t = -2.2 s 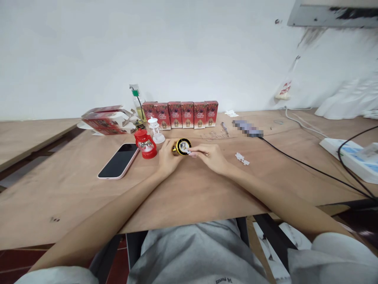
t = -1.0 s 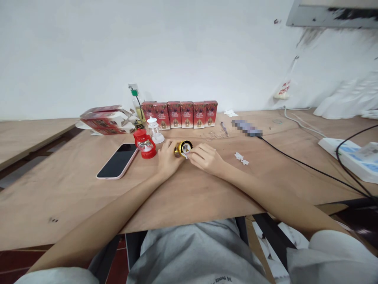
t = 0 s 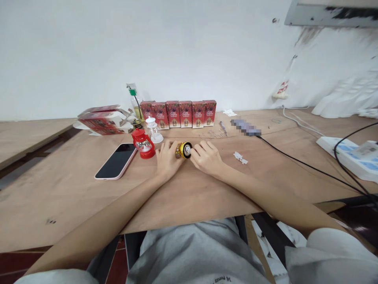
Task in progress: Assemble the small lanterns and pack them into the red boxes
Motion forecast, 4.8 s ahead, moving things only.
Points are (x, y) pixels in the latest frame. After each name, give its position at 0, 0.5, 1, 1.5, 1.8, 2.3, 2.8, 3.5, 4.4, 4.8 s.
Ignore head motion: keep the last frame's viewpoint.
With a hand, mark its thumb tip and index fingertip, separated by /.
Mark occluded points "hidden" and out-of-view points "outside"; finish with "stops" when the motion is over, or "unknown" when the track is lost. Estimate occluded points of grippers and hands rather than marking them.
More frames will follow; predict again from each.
small gold lantern: (184, 151) (184, 151) (184, 151) (184, 151) (184, 152) (184, 151) (177, 146) (181, 148) stops
left hand: (184, 154)/(183, 144) (184, 154)/(183, 144) (182, 153)/(182, 144) (182, 154)/(182, 144) (183, 155)/(183, 145) (183, 154)/(183, 145) (177, 150)/(176, 140) (181, 152)/(180, 142) stops
right hand: (191, 152)/(194, 154) (191, 152)/(194, 156) (191, 152)/(194, 156) (191, 155)/(193, 156) (191, 153)/(192, 154) (187, 154)/(190, 155) (194, 155)/(195, 155) (193, 160)/(196, 159) (192, 146)/(190, 147) (188, 153)/(187, 148)

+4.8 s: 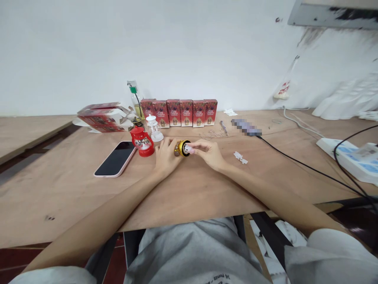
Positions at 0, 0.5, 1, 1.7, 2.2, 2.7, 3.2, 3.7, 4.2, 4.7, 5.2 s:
left hand: (185, 151)/(182, 142) (185, 152)/(183, 142) (185, 151)/(182, 141) (183, 150)/(181, 141) (185, 152)/(183, 141) (186, 152)/(184, 143) (187, 152)/(184, 143) (185, 153)/(181, 139) (187, 154)/(177, 137) (189, 152)/(181, 140) (193, 156)/(184, 141)
right hand: (189, 151)/(187, 147) (189, 154)/(189, 156) (191, 154)/(189, 154) (190, 157)/(185, 155) (191, 156)/(190, 158) (192, 153)/(192, 157) (192, 152)/(192, 156) (188, 156)/(188, 150) (188, 155)/(188, 147) (191, 150)/(191, 141) (193, 148)/(194, 145)

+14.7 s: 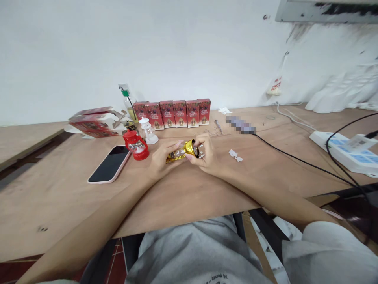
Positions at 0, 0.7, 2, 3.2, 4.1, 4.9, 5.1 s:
small gold lantern: (184, 151) (184, 151) (184, 150) (209, 129) hidden (208, 133) (203, 136)
white battery cover: hidden hidden hidden hidden hidden (215, 127) (206, 133)
right hand: (187, 153)/(196, 147) (187, 154)/(197, 147) (187, 151)/(196, 146) (209, 126)/(208, 123) unknown

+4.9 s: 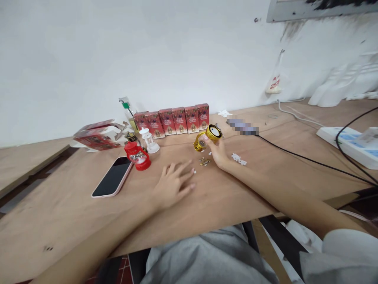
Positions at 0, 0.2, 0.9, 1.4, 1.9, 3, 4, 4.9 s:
small gold lantern: (208, 138) (204, 141) (190, 161) (184, 168) (184, 167) (185, 167) (185, 163) (172, 164)
white battery cover: (215, 131) (207, 138) (189, 161) (180, 170) (181, 169) (182, 168) (182, 163) (170, 163)
left hand: (194, 186)/(197, 172) (201, 234)/(199, 206) (169, 164)/(177, 160) (172, 168)/(173, 168) (173, 169)/(179, 167) (175, 171)/(180, 165) (180, 173)/(183, 163) (178, 169)/(174, 152)
right hand: (204, 136)/(205, 131) (195, 146)/(200, 138) (187, 164)/(184, 152) (181, 171)/(179, 162) (180, 172)/(178, 162) (179, 173)/(179, 162) (182, 169)/(182, 160) (194, 153)/(187, 140)

